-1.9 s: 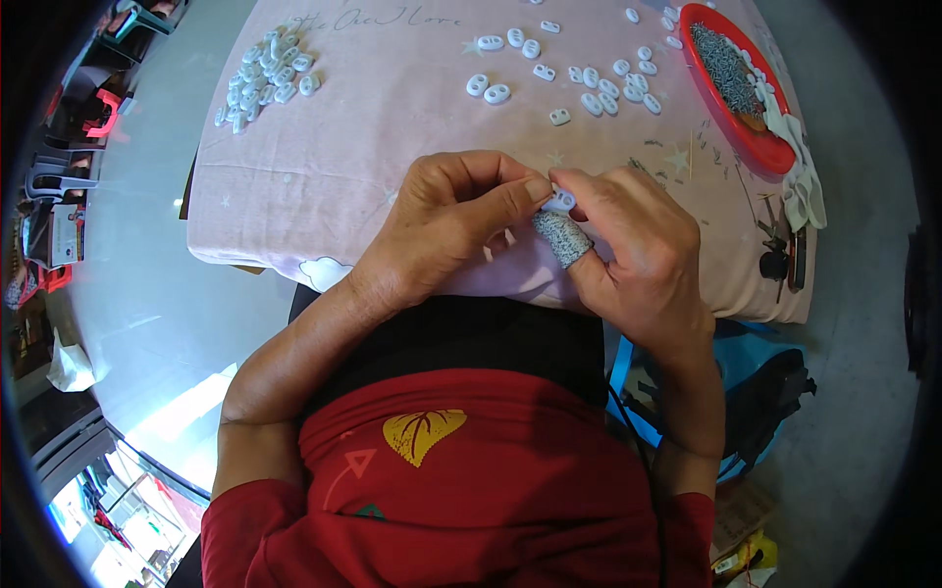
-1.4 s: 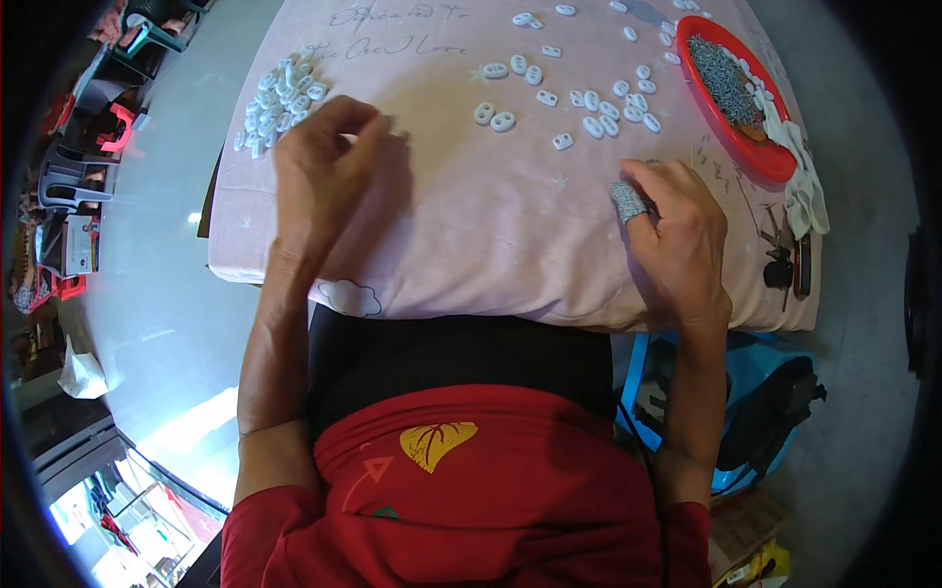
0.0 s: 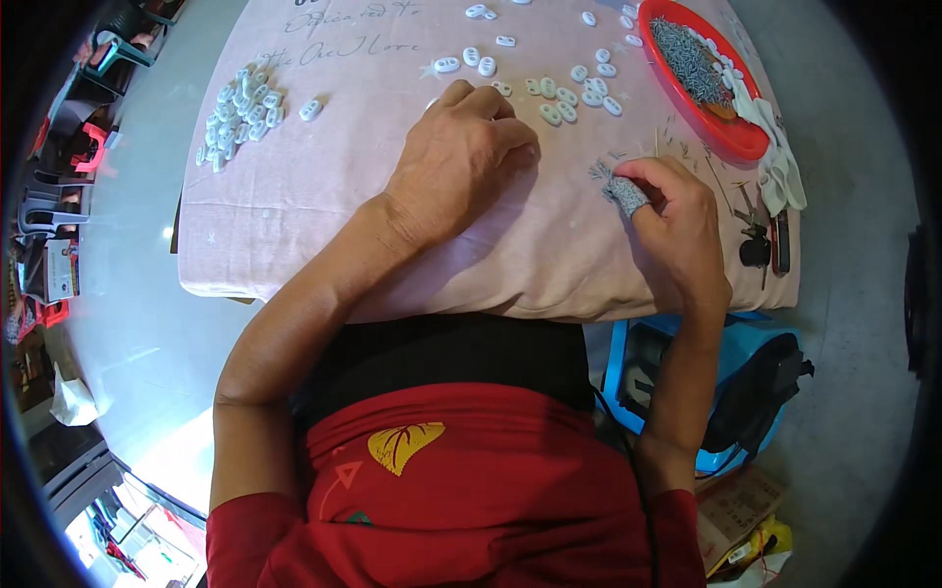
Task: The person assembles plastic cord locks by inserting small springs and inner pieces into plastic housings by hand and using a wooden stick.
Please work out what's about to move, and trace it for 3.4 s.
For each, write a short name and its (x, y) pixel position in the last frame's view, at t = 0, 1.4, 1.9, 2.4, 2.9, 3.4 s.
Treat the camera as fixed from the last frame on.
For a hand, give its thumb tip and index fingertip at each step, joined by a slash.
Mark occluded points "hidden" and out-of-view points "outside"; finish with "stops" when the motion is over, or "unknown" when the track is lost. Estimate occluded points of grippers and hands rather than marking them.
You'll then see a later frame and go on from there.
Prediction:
small white inner piece: hidden (511, 199) (514, 206) (512, 225) (512, 234) (513, 236)
left hand: (517, 155)/(525, 137) (504, 199)/(521, 188) (503, 214)/(510, 202) (505, 223)/(515, 212) (507, 231)/(512, 224) (506, 237)/(512, 231)
right hand: (648, 193)/(634, 171) (637, 237)/(628, 210) (633, 228)/(628, 208) (636, 235)/(628, 212) (648, 243)/(632, 211) (664, 237)/(646, 201)

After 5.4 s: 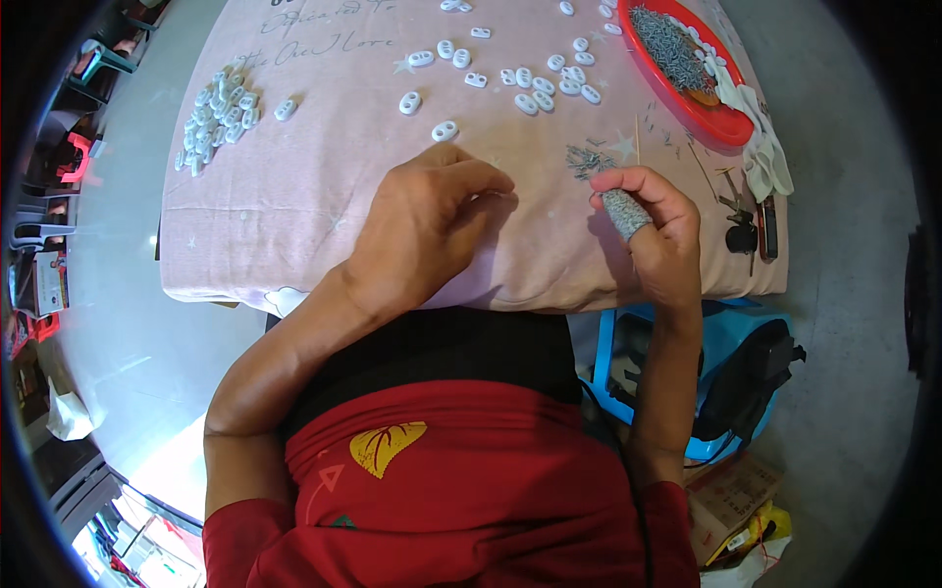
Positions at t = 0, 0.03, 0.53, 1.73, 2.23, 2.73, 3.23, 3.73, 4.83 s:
small metal spring: (598, 193) (592, 195) (540, 213) (550, 203) (540, 209) (526, 217) (524, 221) (528, 218) (500, 215)
left hand: (495, 208)/(502, 188) (497, 207)/(506, 185) (522, 225)/(523, 215) (494, 185)/(490, 170) (498, 200)/(506, 198) (503, 217)/(516, 203) (502, 218)/(513, 201) (501, 218)/(512, 206) (481, 207)/(491, 196)
right hand: (617, 203)/(597, 183) (610, 204)/(592, 184) (558, 232)/(548, 198) (563, 218)/(559, 203) (563, 223)/(552, 208) (542, 235)/(542, 212) (541, 235)/(538, 215) (543, 233)/(543, 218) (516, 227)/(508, 205)

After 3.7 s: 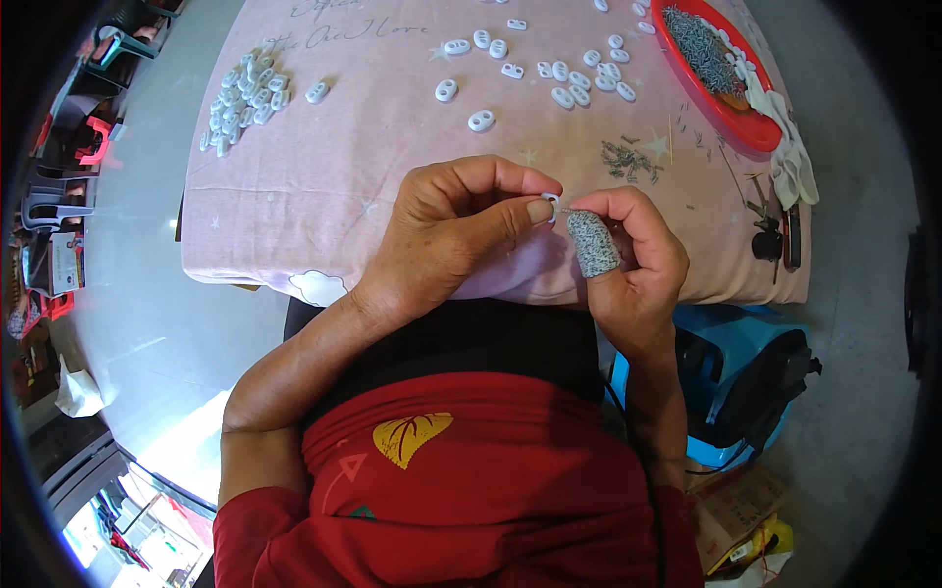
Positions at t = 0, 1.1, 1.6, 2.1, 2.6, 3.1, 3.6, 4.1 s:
white oval plastic housing: (481, 121) (481, 121) (481, 121) (481, 121) (475, 125) (560, 170) (574, 184) (514, 194)
small white inner piece: (549, 206) (530, 199) (530, 207) (522, 207) (516, 204) (509, 193) (513, 193) (486, 176)
small metal spring: (565, 212) (538, 206) (537, 213) (533, 208) (529, 204) (523, 192) (527, 196) (499, 174)
left hand: (540, 210)/(550, 198) (519, 198)/(528, 188) (521, 206)/(529, 196) (513, 206)/(523, 198) (510, 199)/(518, 190) (503, 191)/(511, 183) (506, 191)/(514, 183) (475, 172)/(487, 164)
right hand: (580, 227)/(580, 212) (553, 220)/(546, 197) (559, 223)/(554, 203) (544, 223)/(538, 207) (521, 132)/(485, 108) (572, 179)/(573, 164) (579, 196)/(574, 179) (556, 207)/(532, 179)

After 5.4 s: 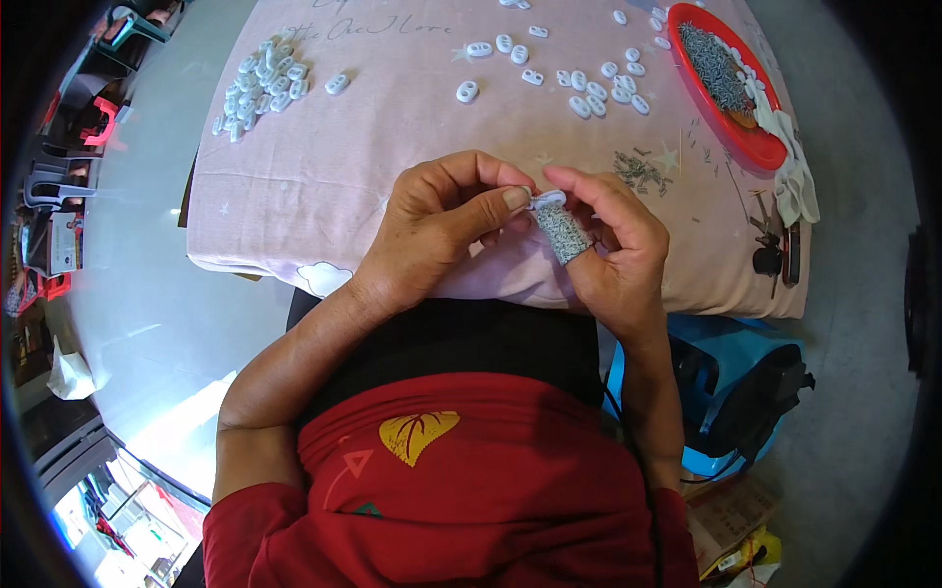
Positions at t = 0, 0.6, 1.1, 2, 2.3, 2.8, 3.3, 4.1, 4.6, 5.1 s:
white oval plastic housing: (548, 200) (565, 208) (561, 213) (558, 216) (553, 214) (549, 207) (549, 204) (556, 188) (559, 212) (557, 214)
left hand: (515, 193)/(528, 189) (524, 200)/(532, 192) (529, 207)/(536, 199) (531, 208)/(536, 204) (529, 206)/(538, 200) (526, 202)/(528, 198) (530, 202)/(533, 196) (531, 182)/(537, 189) (546, 199)/(551, 209) (544, 199)/(548, 209)
right hand: (559, 220)/(551, 184) (575, 229)/(569, 186) (577, 238)/(562, 196) (568, 232)/(557, 196) (568, 230)/(556, 192) (568, 233)/(552, 189) (567, 224)/(551, 184) (552, 223)/(558, 163) (562, 235)/(560, 179) (573, 227)/(562, 187)

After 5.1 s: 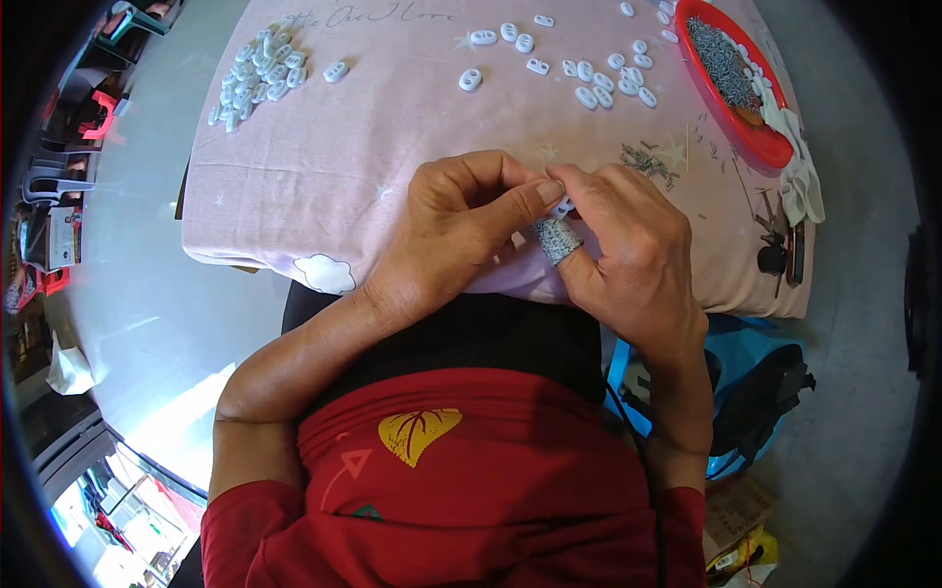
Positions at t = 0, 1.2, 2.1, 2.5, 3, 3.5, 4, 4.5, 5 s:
white oval plastic housing: (561, 206) (565, 198) (447, 115) hidden hidden hidden hidden hidden hidden
white oval plastic housing: (469, 79) (469, 79) (469, 79) (469, 79) (477, 101) (484, 123) (477, 113) (470, 102) (462, 92)
left hand: (547, 190)/(551, 201) (541, 191)/(545, 207) (429, 107)/(437, 116) (286, 59)/(283, 59) (493, 138)/(502, 107) (488, 137)/(493, 117) (477, 117)/(474, 103) (470, 118)/(477, 89) (483, 105)/(487, 64)
right hand: (577, 219)/(566, 177) (585, 221)/(573, 167) (598, 219)/(602, 183) (665, 216)/(661, 183) (683, 208)/(671, 172) (682, 203)/(672, 175) (675, 186)/(661, 163) (657, 179)/(652, 165) (660, 188)/(655, 175)

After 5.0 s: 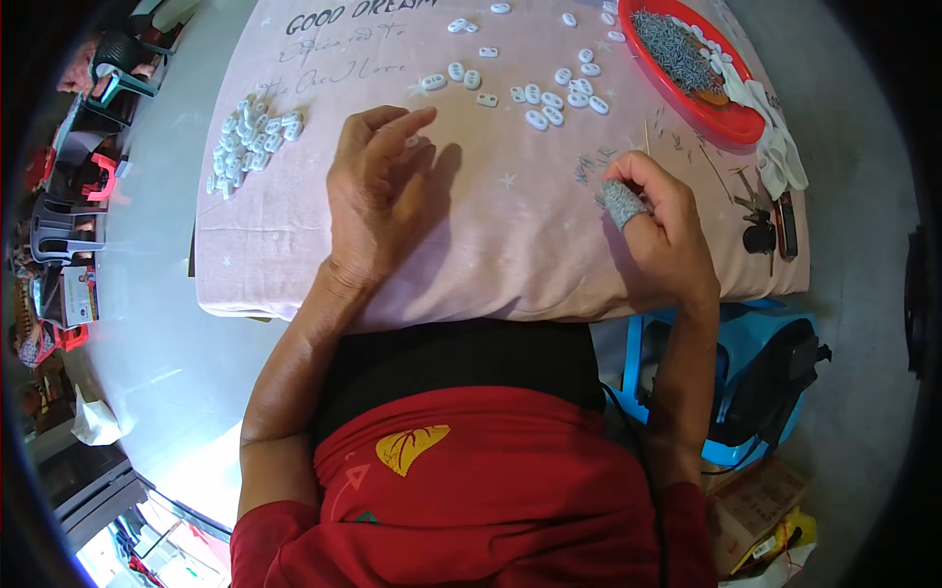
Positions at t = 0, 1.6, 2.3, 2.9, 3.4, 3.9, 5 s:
small white inner piece: (517, 94) (531, 208) (526, 225) (515, 231) (514, 235) (501, 227) (502, 223)
small metal spring: hidden (546, 222) (533, 235) (521, 241) (524, 242) hidden hidden
left hand: (439, 151)/(435, 113) (518, 212)/(527, 203) (515, 231)/(519, 220) (508, 237)/(511, 233) (511, 242)/(511, 244) (502, 233)/(505, 239) (503, 228)/(505, 234)
right hand: (620, 195)/(614, 183) (561, 242)/(560, 226) (554, 254)/(549, 236) (546, 266)/(540, 247) (543, 258)/(541, 239) (522, 246)/(525, 231) (532, 243)/(527, 227)

